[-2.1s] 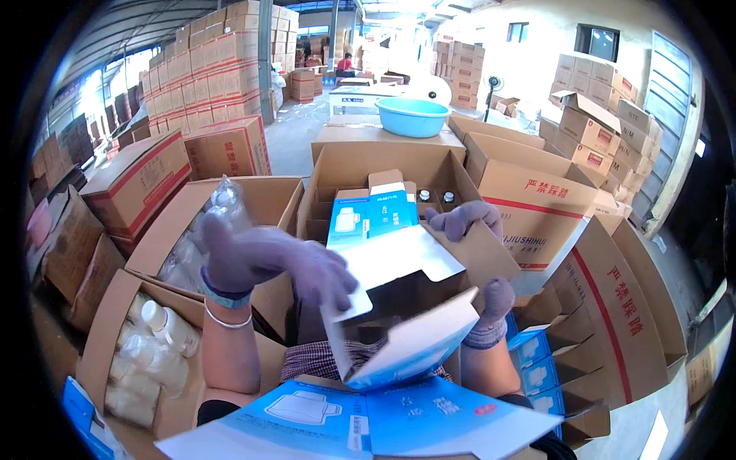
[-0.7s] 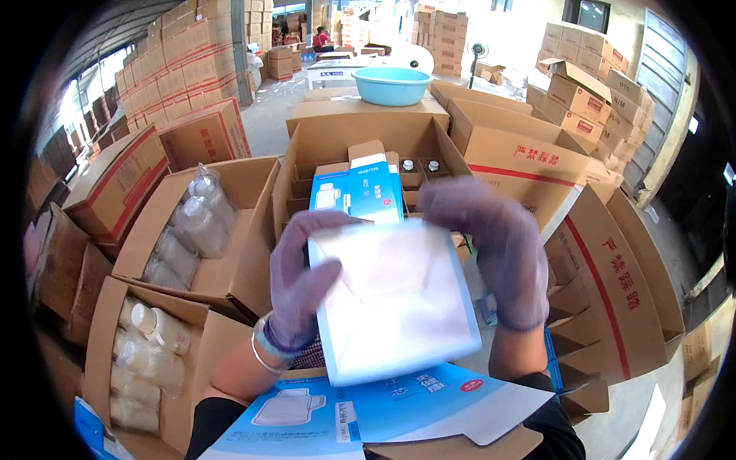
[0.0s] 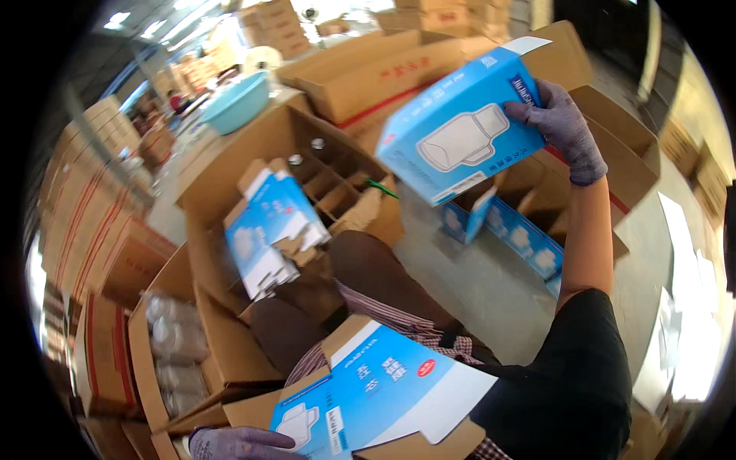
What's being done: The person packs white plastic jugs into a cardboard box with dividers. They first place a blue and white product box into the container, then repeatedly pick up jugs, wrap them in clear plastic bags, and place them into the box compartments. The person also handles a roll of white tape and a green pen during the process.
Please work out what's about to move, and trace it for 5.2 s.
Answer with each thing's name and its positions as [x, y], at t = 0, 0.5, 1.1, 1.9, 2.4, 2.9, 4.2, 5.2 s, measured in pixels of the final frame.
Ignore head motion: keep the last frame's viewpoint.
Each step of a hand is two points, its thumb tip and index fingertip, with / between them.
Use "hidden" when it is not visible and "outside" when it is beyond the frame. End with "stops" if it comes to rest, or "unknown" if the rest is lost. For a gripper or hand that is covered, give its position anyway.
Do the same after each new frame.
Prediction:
blue and white product box: [462, 124] [506, 208] [491, 209] stops
blue and white product box: [362, 397] [232, 303] [267, 265] [260, 312] [285, 321] [306, 314] [545, 250] hidden
blue and white product box: [270, 230] [270, 230] [270, 230] [270, 230] [270, 230] [270, 230] [270, 230] [297, 280]
left hand: outside [122, 327]/[114, 313] [168, 298]/[131, 284] [140, 334]/[180, 312] [221, 276]/[216, 260] [230, 271]/[218, 254] [262, 290]/[245, 255] unknown
right hand: [506, 113]/[507, 97] [486, 224]/[489, 223] [407, 208]/[341, 170] [283, 251]/[257, 183] [311, 394]/[233, 270] [328, 355]/[292, 296] [537, 259]/[537, 259] [378, 346]/[276, 265]

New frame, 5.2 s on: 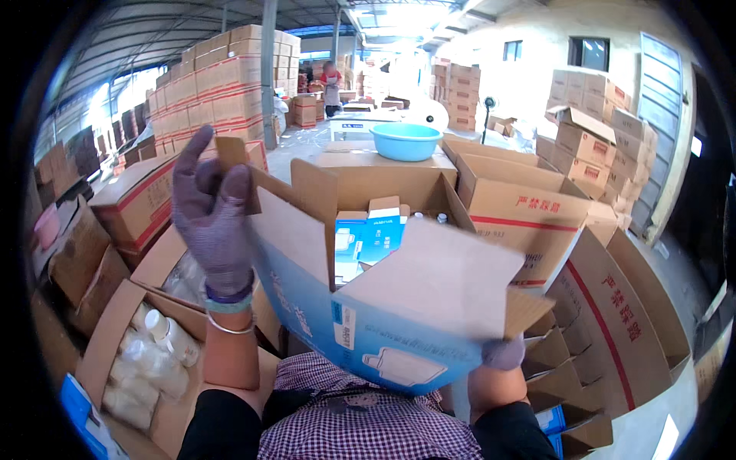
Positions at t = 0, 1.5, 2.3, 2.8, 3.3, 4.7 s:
blue and white product box: [374, 301] [373, 323] [530, 265] [559, 448] [532, 416] hidden
blue and white product box: [368, 239] [368, 239] [368, 239] [368, 239] [368, 239] [336, 236]
left hand: [242, 164]/[210, 133] [339, 245]/[353, 253] [370, 262]/[364, 237] [321, 291]/[327, 261] [318, 276]/[314, 270] [295, 221]/[278, 206]
right hand: [437, 360]/[422, 273] [376, 337]/[376, 297] [600, 279]/[598, 262] [549, 445]/[551, 444] [518, 422]/[527, 424] [408, 264]/[418, 251]

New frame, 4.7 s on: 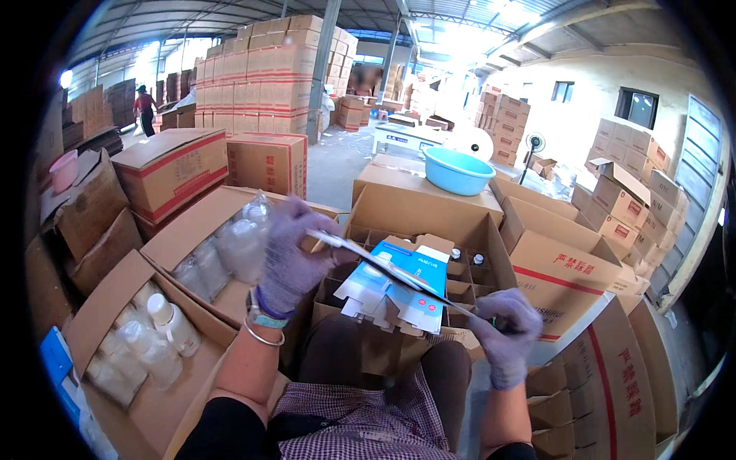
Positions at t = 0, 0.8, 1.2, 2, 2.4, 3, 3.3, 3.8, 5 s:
blue and white product box: [391, 276] [426, 394] [411, 386] [487, 455] [626, 388] outside outside hidden hidden
blue and white product box: [397, 287] [397, 287] [397, 287] [397, 287] [397, 287] [397, 287] [411, 259] [469, 375] [412, 365]
left hand: [349, 251]/[332, 231] [408, 358]/[431, 317] [423, 322]/[426, 294] outside/[468, 449] [368, 307]/[378, 271] [339, 298]/[348, 275] [340, 237]/[347, 226] [411, 159]/[402, 88] [397, 294]/[400, 280]
right hand: [466, 325]/[479, 314] [576, 361]/[543, 306] [418, 402]/[473, 326] [474, 339]/[460, 309] [652, 422]/[657, 409] outside outside [511, 428]/[518, 346] [422, 397]/[439, 346]

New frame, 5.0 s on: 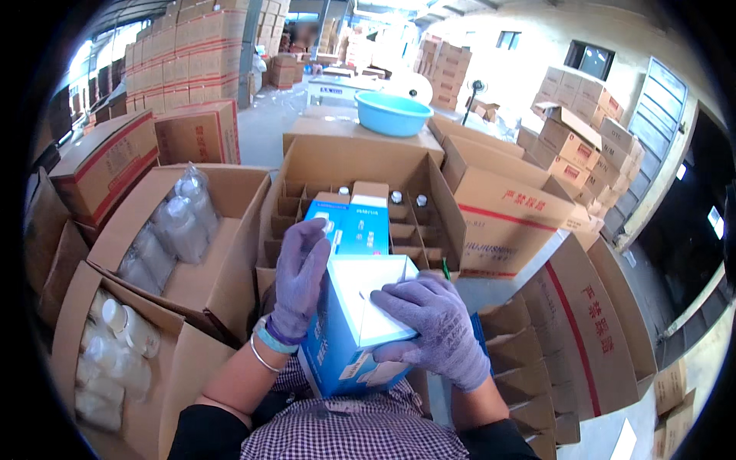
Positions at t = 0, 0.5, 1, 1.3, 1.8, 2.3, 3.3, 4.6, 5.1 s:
blue and white product box: [357, 322] [410, 381] [503, 299] [469, 331] [466, 324] stops
blue and white product box: [351, 224] [351, 224] [351, 224] [351, 224] [352, 197] [372, 320] [359, 333] [503, 356] [474, 361]
left hand: [326, 244]/[329, 229] [368, 445]/[390, 400] [289, 279]/[295, 231] [287, 281]/[294, 241] [263, 195]/[279, 144] [157, 159]/[152, 97] [358, 269]/[375, 212] [294, 280]/[301, 236] [290, 241]/[298, 230]
right hand: [374, 356]/[382, 297] [399, 302]/[391, 280] [514, 309]/[516, 309] [453, 331]/[455, 332] [450, 286]/[475, 258] [430, 423]/[417, 357] [376, 374]/[407, 280] [518, 364]/[521, 358] [448, 361]/[463, 359]

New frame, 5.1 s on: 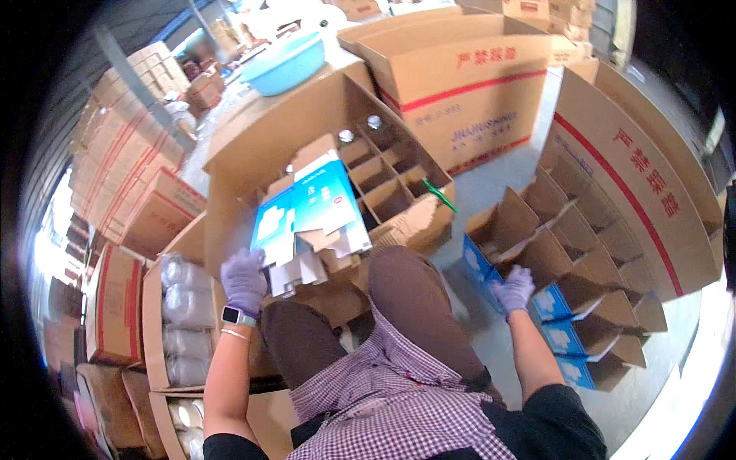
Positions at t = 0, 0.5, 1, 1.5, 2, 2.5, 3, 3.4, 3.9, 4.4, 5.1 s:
blue and white product box: [305, 213] hidden outside outside outside [455, 335] [568, 339] [557, 310] [566, 333] stops
blue and white product box: hidden [239, 279] [239, 279] [239, 279] [239, 279] [239, 279] [239, 279] [278, 214] hidden outside outside
right hand: [499, 280]/[515, 270] [385, 441]/[276, 362] outside/[251, 395] outside/[220, 387] outside/[277, 409] [562, 275]/[519, 195] [557, 345]/[563, 338] [517, 319]/[532, 314] outside [440, 449]/[389, 261] [320, 426]/[274, 352]

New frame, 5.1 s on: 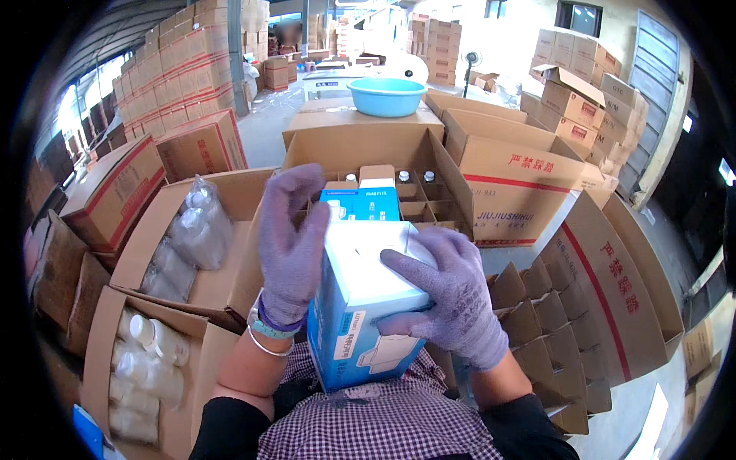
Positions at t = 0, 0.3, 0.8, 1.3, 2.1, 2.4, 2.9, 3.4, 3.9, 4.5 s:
blue and white product box: [366, 305] [371, 311] [502, 323] [532, 418] [538, 407] [540, 401] stops
blue and white product box: [362, 201] [362, 201] [362, 201] [362, 201] [391, 234] [365, 325] [391, 312] [381, 308] [408, 365] [623, 308]
left hand: [324, 209]/[324, 179] [325, 241]/[331, 235] [399, 276]/[393, 220] [310, 265]/[323, 233] [248, 124]/[220, 59] [216, 181]/[173, 112] [342, 280]/[343, 281] [374, 240]/[385, 203] [361, 314]/[386, 295] [327, 272]/[334, 232]
right hand: [378, 339]/[391, 257] [401, 363]/[393, 299] [545, 263]/[535, 231] [529, 413]/[534, 414] [472, 332]/[504, 249] [512, 453]/[474, 340] [503, 321]/[505, 238] [383, 335]/[398, 263] [477, 265]/[441, 230] [656, 354]/[660, 344]

